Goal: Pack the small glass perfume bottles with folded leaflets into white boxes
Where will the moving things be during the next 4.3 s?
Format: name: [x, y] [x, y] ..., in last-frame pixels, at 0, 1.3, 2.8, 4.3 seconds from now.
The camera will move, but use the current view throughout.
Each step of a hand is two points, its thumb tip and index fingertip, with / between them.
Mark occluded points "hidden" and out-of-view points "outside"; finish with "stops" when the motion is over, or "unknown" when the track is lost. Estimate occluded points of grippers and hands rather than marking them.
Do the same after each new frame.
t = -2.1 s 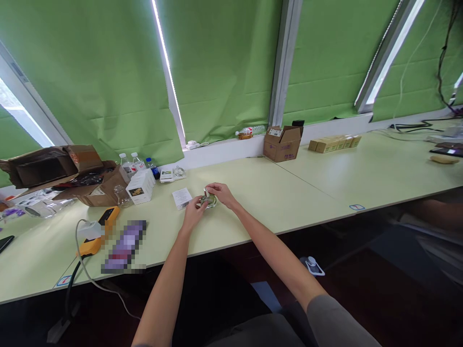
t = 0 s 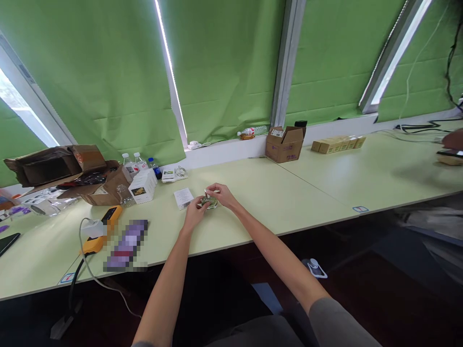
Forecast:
small clear glass perfume bottle: [211, 202] [210, 202] [220, 190] [221, 189]
silver perfume spray cap: [208, 194] [207, 193] [219, 181] [219, 180]
small white printed box: [184, 198] [184, 198] [195, 197] [201, 193]
left hand: [210, 204]/[208, 198] [210, 203]/[204, 194] [194, 202]/[194, 199] [197, 203]/[197, 197]
right hand: [208, 192]/[207, 191] [208, 194]/[206, 189] [225, 191]/[222, 180] unknown

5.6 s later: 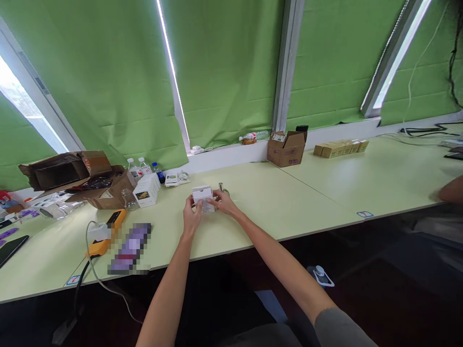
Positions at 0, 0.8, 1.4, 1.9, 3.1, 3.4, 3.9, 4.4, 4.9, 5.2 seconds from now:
left hand: [201, 202]/[196, 195] [199, 203]/[194, 193] [198, 203]/[197, 198] [200, 203]/[197, 197] [201, 204]/[197, 198] [196, 203]/[197, 201] [200, 205]/[200, 198] [206, 207]/[204, 199] [197, 210]/[197, 198] [195, 210]/[196, 198]
right hand: [208, 201]/[207, 194] [211, 200]/[210, 187] [213, 199]/[207, 191] [211, 199]/[207, 195] [212, 197]/[210, 194] [213, 195]/[210, 195] [212, 199]/[207, 196] [215, 195]/[210, 192] [223, 190]/[218, 187] [223, 193]/[226, 184]

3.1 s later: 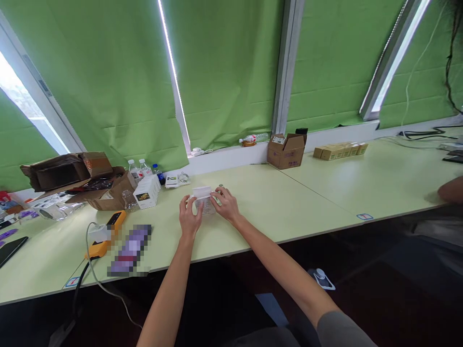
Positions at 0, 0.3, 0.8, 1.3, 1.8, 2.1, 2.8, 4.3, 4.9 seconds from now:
small clear glass perfume bottle: [222, 195] [222, 195] [222, 195] [222, 195] [222, 195] [222, 196] [222, 194] [202, 206] [203, 206]
silver perfume spray cap: [221, 186] [221, 186] [221, 186] [221, 186] [221, 186] [221, 187] [221, 186] [207, 204] [208, 205]
left hand: [201, 205]/[197, 199] [197, 204]/[198, 203] [201, 206]/[201, 200] [207, 209]/[204, 200] [197, 212]/[197, 199] stops
right hand: [212, 198]/[211, 196] [213, 197]/[211, 196] [212, 201]/[207, 197] [215, 197]/[211, 193] [223, 191]/[219, 189] [223, 195]/[226, 186] [222, 195]/[222, 190] [207, 209]/[204, 201] [208, 210]/[204, 203]

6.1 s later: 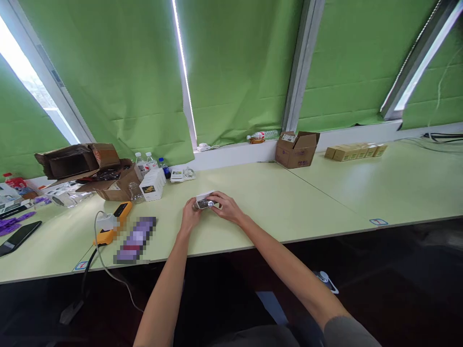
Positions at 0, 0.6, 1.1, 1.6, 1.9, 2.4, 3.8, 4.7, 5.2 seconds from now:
right hand: [211, 207]/[206, 199] [210, 208]/[207, 201] [210, 207]/[208, 203] [211, 206]/[207, 204] [212, 205]/[209, 205] [219, 195]/[218, 198] [212, 203]/[214, 198] [212, 198]/[211, 202] [213, 197]/[211, 202]

